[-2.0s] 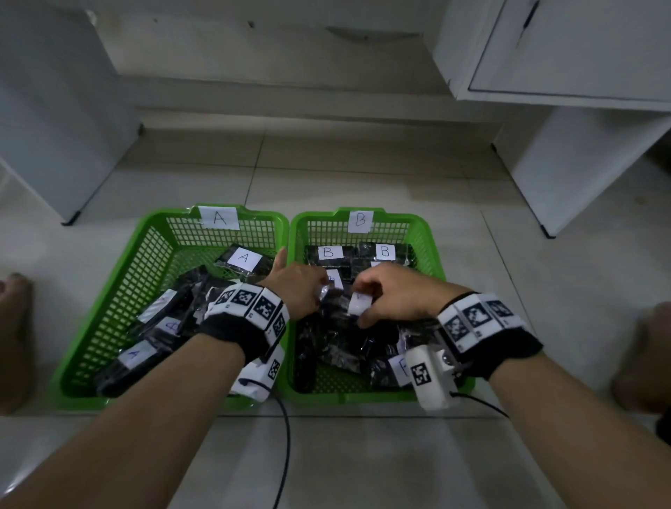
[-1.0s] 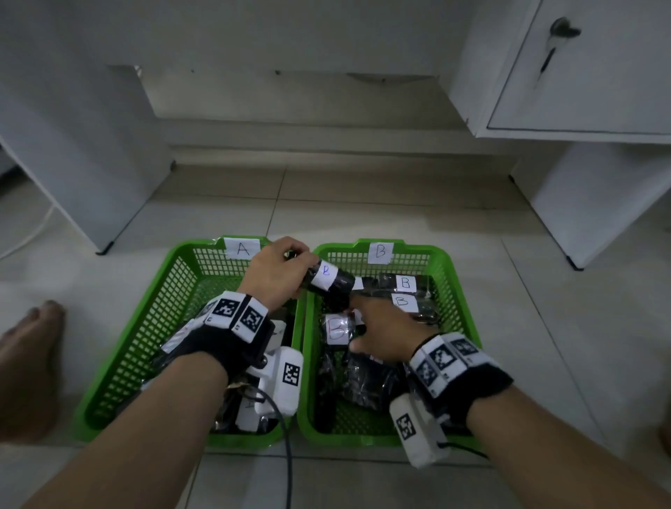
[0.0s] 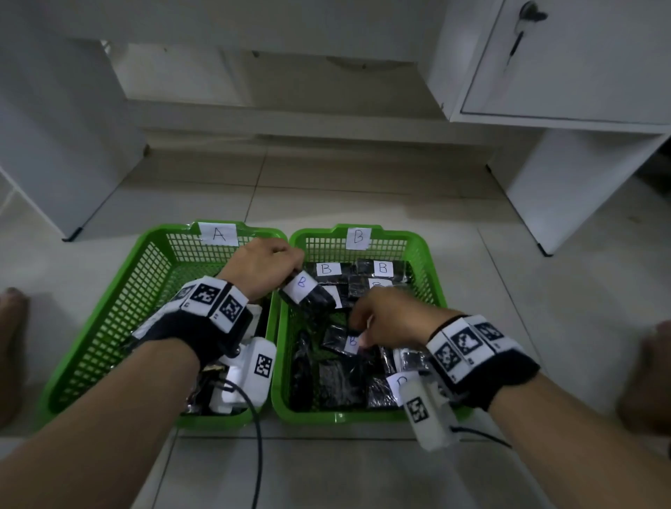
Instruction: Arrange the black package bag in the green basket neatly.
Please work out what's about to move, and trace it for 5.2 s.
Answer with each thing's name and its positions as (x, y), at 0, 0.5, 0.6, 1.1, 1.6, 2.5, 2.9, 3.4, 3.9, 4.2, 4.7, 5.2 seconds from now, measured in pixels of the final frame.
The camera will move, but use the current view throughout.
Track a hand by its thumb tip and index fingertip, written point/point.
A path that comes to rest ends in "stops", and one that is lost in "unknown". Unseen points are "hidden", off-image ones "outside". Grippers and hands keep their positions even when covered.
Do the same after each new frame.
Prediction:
black rolled package with blue B label: (306, 291) (286, 285) (289, 281) (306, 297) (343, 372) stops
small black package with red B label: (366, 313) (390, 317) stops
shiny flat black package with B label: (339, 383) (339, 383) (339, 374) (361, 322) (406, 308) (404, 290) (395, 292) (333, 305) (333, 275) (341, 277) (356, 291) (321, 333)
long black package with B label: (302, 370) (302, 370) (302, 370) (302, 370) (302, 370) (344, 288) (365, 376) (347, 403) stops
thin black package with blue B label: hidden hidden hidden hidden (434, 319) (434, 300) (423, 292) (397, 269) hidden hidden hidden (403, 299)
small flat black package with white label: (342, 340) hidden hidden hidden (366, 326) stops
left hand: (301, 255)/(296, 269) (286, 253)/(280, 271) (284, 247)/(279, 266) (309, 261)/(303, 279) (312, 343)/(311, 331) (329, 262)/(315, 294) (347, 354)/(323, 347) (325, 284)/(331, 267) (316, 270)/(322, 248) (332, 271)/(324, 253) (317, 335)/(322, 348) (314, 327)/(324, 332)
right hand: (367, 338)/(354, 325) (346, 356)/(340, 342) (348, 363)/(338, 348) (379, 298)/(376, 294) (407, 294)/(406, 291) (416, 283)/(414, 281) (401, 279)/(407, 266) (377, 280)/(381, 269) (360, 273)/(362, 283) (352, 269)/(356, 258) (368, 299)/(361, 264) (332, 317)/(327, 310)

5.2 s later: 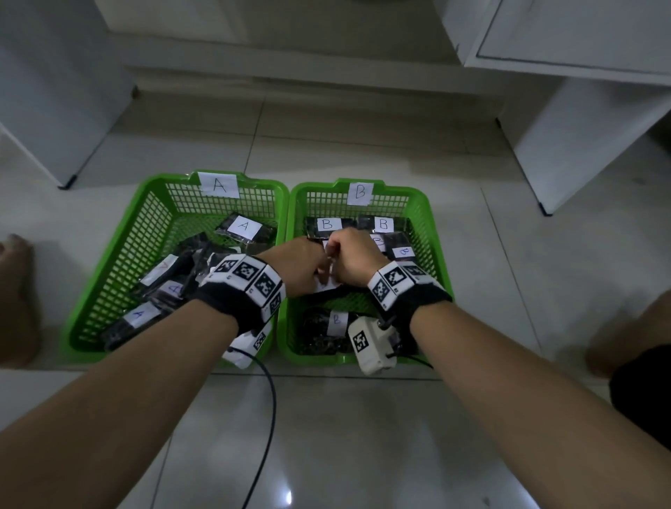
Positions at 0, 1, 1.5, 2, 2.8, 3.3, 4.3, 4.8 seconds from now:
black rolled package with blue B label: (335, 323) (335, 323) (345, 333) (335, 314) (339, 272) (338, 273) stops
long black package with B label: (350, 343) (350, 343) (350, 343) (350, 343) (350, 343) (350, 343) (360, 229) (343, 207)
left hand: (317, 279)/(326, 284) (313, 297)/(310, 287) (318, 322)/(321, 308) (325, 328)/(335, 295) (330, 284)/(326, 264) (323, 285)/(319, 265) (346, 216)/(345, 215) (291, 220)/(315, 195)
right hand: (334, 270)/(329, 263) (356, 292)/(332, 298) (355, 322)/(352, 314) (349, 317)/(345, 300) (389, 276)/(392, 279) (379, 296)/(376, 290) (378, 228)/(371, 224) (355, 212)/(361, 212)

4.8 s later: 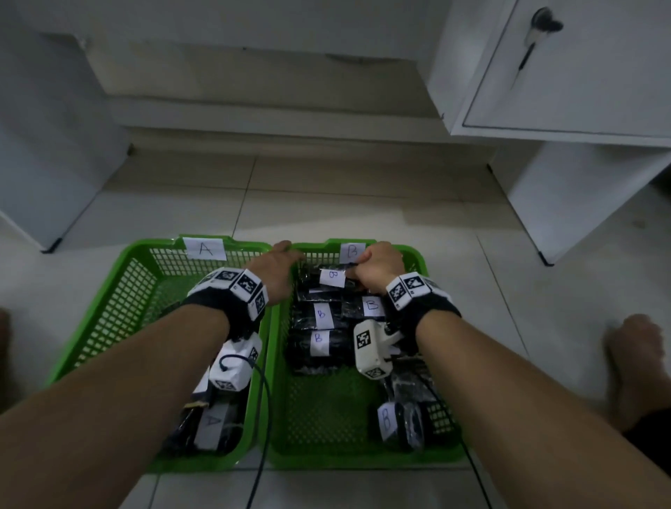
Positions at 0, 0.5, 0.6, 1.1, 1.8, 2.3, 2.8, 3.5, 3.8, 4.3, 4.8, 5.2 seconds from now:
thin black package with blue B label: hidden hidden hidden (403, 322) (412, 321) (372, 270) (368, 269) (377, 279) stops
small square black package with B label: (412, 386) (412, 386) (412, 386) (412, 386) (412, 386) (412, 386) (412, 386) (412, 386) (412, 386) (412, 370) (360, 294) (356, 285)
left hand: (278, 286)/(304, 257) (277, 299)/(311, 268) (280, 300)/(309, 267) (351, 322)/(357, 317) (370, 324)/(371, 326) (355, 257)/(352, 266) (345, 275)/(346, 268) (340, 312)/(342, 296) (352, 307)/(351, 303) (388, 345)/(379, 361) (344, 306)/(350, 273) (342, 295)/(340, 267)
right hand: (346, 274)/(353, 273) (358, 281)/(350, 277) (364, 283)/(356, 275) (415, 320)/(422, 308) (406, 315)/(425, 334) (387, 289)/(380, 274) (384, 296)/(385, 265) (399, 281)/(394, 283) (406, 307)/(402, 302) (419, 381)/(416, 357) (385, 325)/(387, 274) (369, 303)/(375, 266)

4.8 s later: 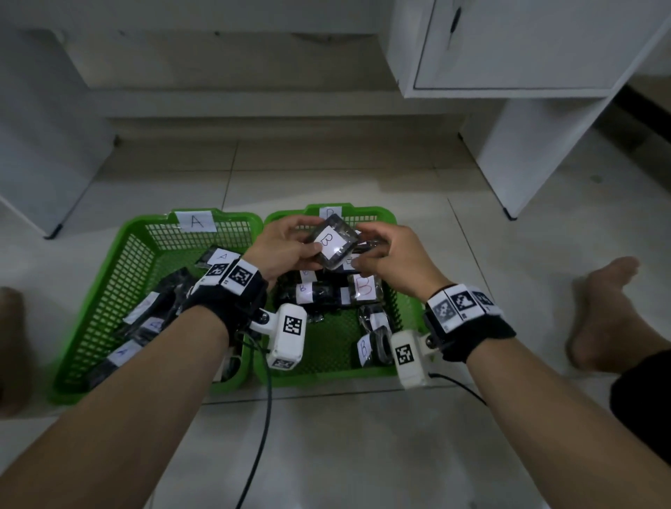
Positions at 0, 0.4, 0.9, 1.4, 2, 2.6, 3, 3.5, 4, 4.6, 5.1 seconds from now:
small square black package with B label: (333, 241) (329, 234) (303, 260) (295, 266) (292, 265) (292, 265) (292, 265) (292, 265) (292, 265) (314, 261) (371, 236)
black package with large B label: (364, 349) (364, 349) (364, 349) (364, 349) (364, 349) (347, 348) (345, 344) stops
oblong black package with B label: (384, 342) (384, 342) (384, 342) (384, 342) (384, 342) (376, 320) (386, 280) (308, 229) (264, 210) (262, 207) (307, 251)
left hand: (319, 252)/(323, 225) (317, 243)/(315, 221) (293, 305)/(294, 246) (290, 296)/(299, 258) (348, 289)/(351, 289) (352, 349)/(339, 334) (340, 336)/(336, 332) (309, 256)/(306, 219) (268, 235)/(259, 204) (265, 231)/(257, 201) (298, 269)/(305, 243)
right hand: (357, 267)/(357, 225) (341, 249)/(346, 218) (322, 258)/(320, 256) (330, 257)/(326, 254) (385, 297)/(389, 292) (374, 327)/(388, 317) (391, 269)/(395, 267) (321, 239)/(325, 240) (299, 278)/(295, 250) (314, 259)/(319, 254) (371, 236)/(376, 237)

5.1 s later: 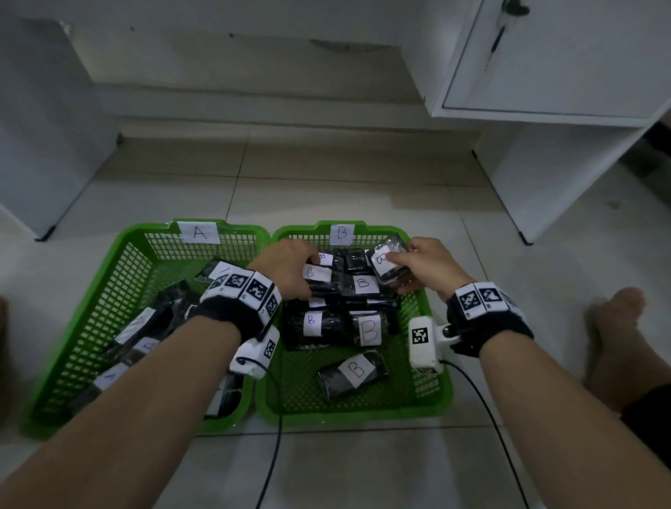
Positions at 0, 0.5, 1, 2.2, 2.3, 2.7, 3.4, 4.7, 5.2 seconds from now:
black rolled package with blue B label: (315, 324) (315, 324) (315, 324) (315, 324) (315, 324) (315, 324) (315, 324) (320, 327) (324, 311)
oblong black package with B label: (320, 275) (324, 274) (323, 268) (310, 237) (314, 249) (324, 270) (324, 278) hidden (319, 278)
left hand: (307, 291)/(315, 264) (310, 285)/(311, 259) (314, 286)/(315, 260) (307, 261)/(298, 233) (307, 269)/(305, 242) (314, 285)/(315, 261) (312, 302)/(313, 267) (331, 329)/(324, 302) (317, 325)/(312, 292)
right hand: (387, 260)/(391, 261) (392, 269)/(391, 258) (393, 270)/(392, 260) (388, 266)/(393, 254) (389, 264)/(390, 253) (394, 264)/(394, 254) (406, 259)/(403, 252) (399, 259)/(406, 257) (403, 261)/(406, 261)

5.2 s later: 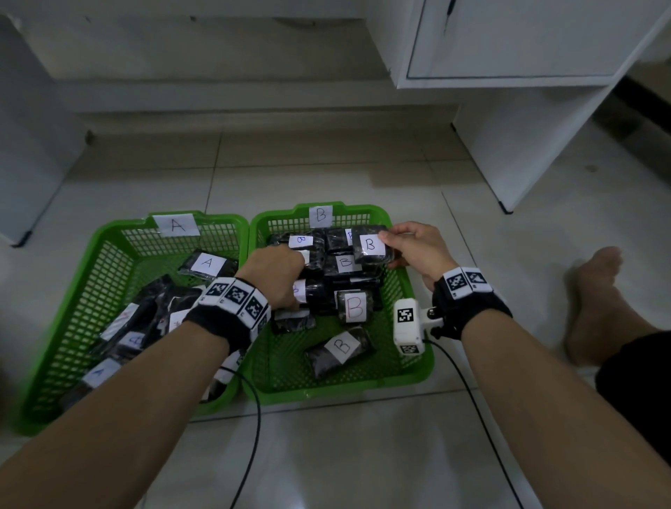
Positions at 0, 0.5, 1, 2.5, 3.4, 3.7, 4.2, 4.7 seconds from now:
small black package with red B label: (354, 306) (354, 306) (354, 306) (317, 227) (312, 233) stops
small square black package with B label: (372, 245) (371, 247) (329, 265) (283, 226) (284, 238) (284, 240) (277, 240) (277, 240)
black package with large B label: (341, 349) (341, 349) (341, 349) (341, 349) (341, 349) (341, 349) (340, 352) (344, 365)
left hand: (300, 306)/(292, 274) (301, 313)/(303, 258) (328, 245)/(321, 234) (274, 210)/(269, 204) (297, 282)/(289, 228) (298, 281)/(291, 228) (313, 301)/(310, 277) (298, 311)/(313, 253)
right hand: (381, 237)/(385, 237) (379, 240)/(385, 236) (353, 273)/(351, 256) (330, 231)/(327, 225) (305, 271)/(315, 234) (314, 262)/(324, 225) (357, 350)/(346, 328) (353, 375)/(355, 355)

